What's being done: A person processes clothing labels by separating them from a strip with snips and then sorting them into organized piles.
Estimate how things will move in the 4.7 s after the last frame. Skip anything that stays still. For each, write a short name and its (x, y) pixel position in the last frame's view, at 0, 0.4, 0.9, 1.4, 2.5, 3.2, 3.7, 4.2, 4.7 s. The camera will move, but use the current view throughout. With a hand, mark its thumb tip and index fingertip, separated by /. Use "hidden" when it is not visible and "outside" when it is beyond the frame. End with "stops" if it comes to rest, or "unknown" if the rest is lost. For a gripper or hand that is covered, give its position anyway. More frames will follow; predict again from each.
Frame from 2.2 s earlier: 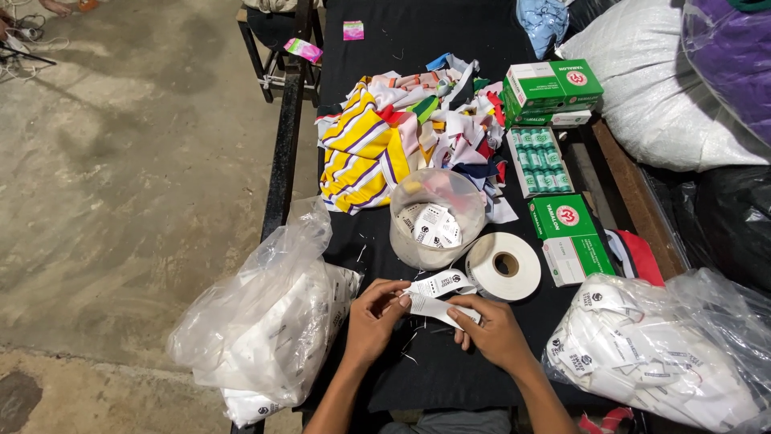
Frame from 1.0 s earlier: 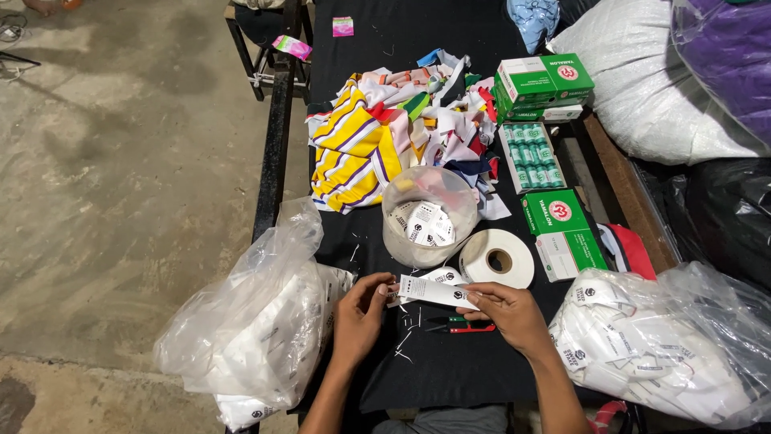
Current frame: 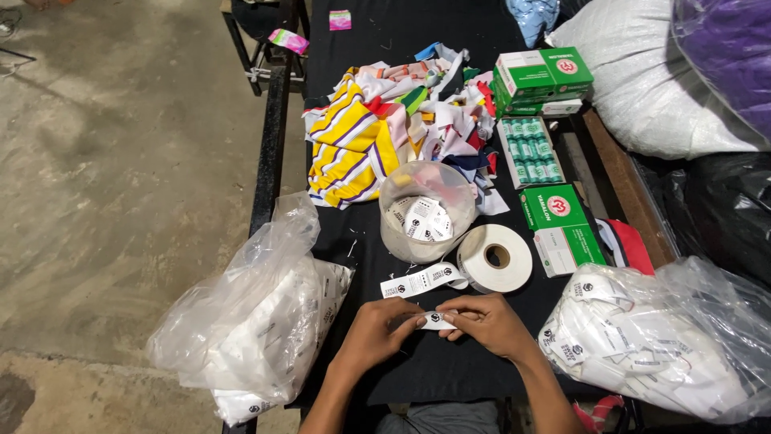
white printed clothing label: (436, 321) (408, 249) hidden hidden (427, 221) stops
white printed label strip: (422, 281) (422, 281) (422, 281) (422, 281) (425, 279) (416, 289) (411, 297) (428, 312) (434, 304)
left hand: (424, 320)/(423, 316) (399, 249)/(401, 241) (429, 200)/(432, 198) (421, 214)/(431, 197) (417, 296)/(406, 289) (404, 292)/(404, 285) (416, 307)/(417, 301) (408, 345)/(438, 341) (425, 302)/(429, 299)
right hand: (445, 318)/(436, 312) (457, 302)/(449, 293) (449, 303)/(443, 299) (449, 304)/(444, 299) (454, 296)/(455, 298) (441, 305)/(435, 303) (435, 319)/(429, 300) (438, 305)/(432, 300) (437, 313)/(429, 281)

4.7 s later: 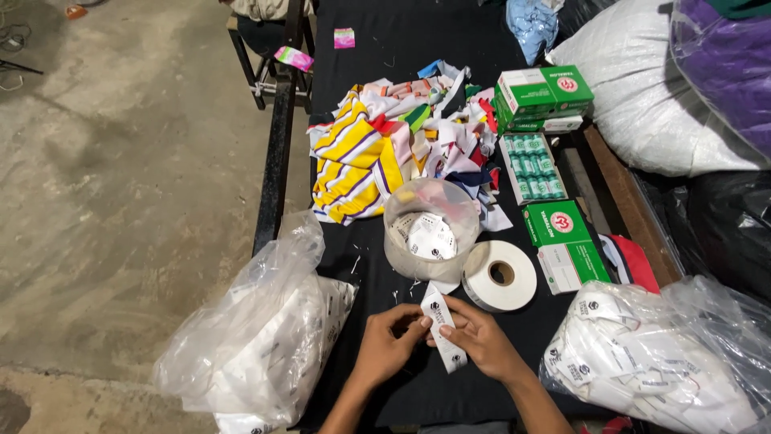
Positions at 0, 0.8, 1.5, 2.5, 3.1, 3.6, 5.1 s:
white printed label strip: (442, 328) (418, 325) stops
red and green thread snips: hidden (445, 333) (448, 324) (438, 324) stops
left hand: (429, 320)/(433, 317) (421, 313)/(404, 296) (420, 320)/(423, 306) (424, 331)/(429, 312) stops
right hand: (441, 330)/(433, 297) (448, 332)/(436, 321) (460, 330)/(458, 329) (443, 322)/(433, 326) (437, 322)/(428, 324) (437, 324)/(428, 326) (436, 323)/(437, 337)

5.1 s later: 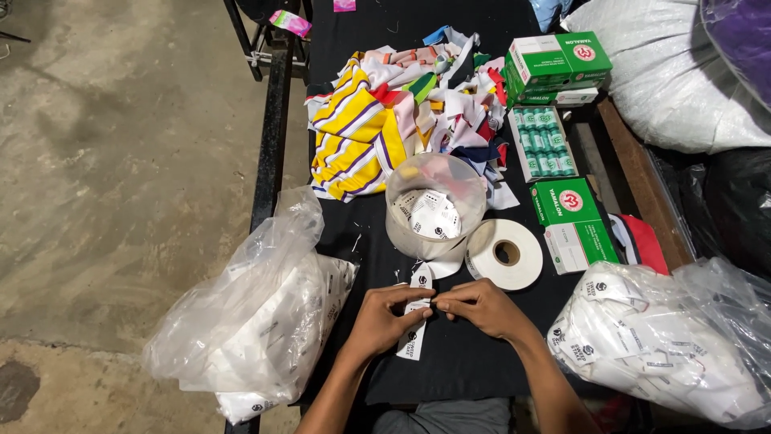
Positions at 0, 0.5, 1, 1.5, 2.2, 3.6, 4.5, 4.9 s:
right hand: (439, 303)/(439, 317) (438, 303)/(443, 320) (436, 305)/(439, 321) (438, 303)/(428, 302) (436, 304)/(426, 308) (433, 306)/(429, 314) stops

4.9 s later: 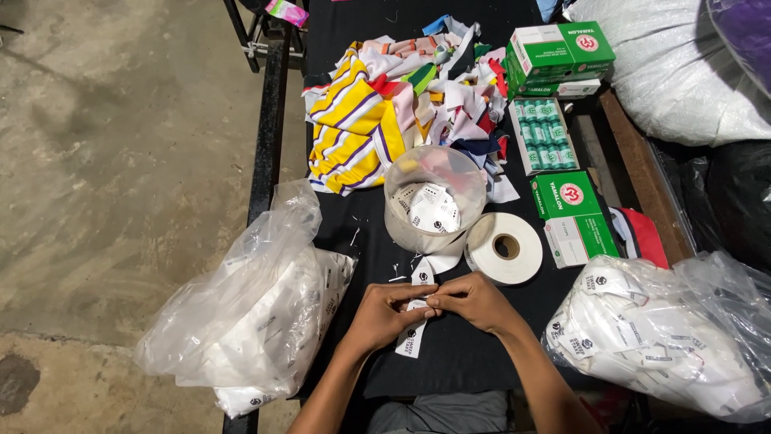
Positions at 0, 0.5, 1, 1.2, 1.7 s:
white printed label strip: (416, 306) (415, 306) (416, 307) (416, 305) (421, 263)
right hand: (426, 299)/(427, 310) (427, 300)/(426, 308) (427, 301)/(425, 309) (431, 303)/(424, 305) (445, 312)/(437, 303)

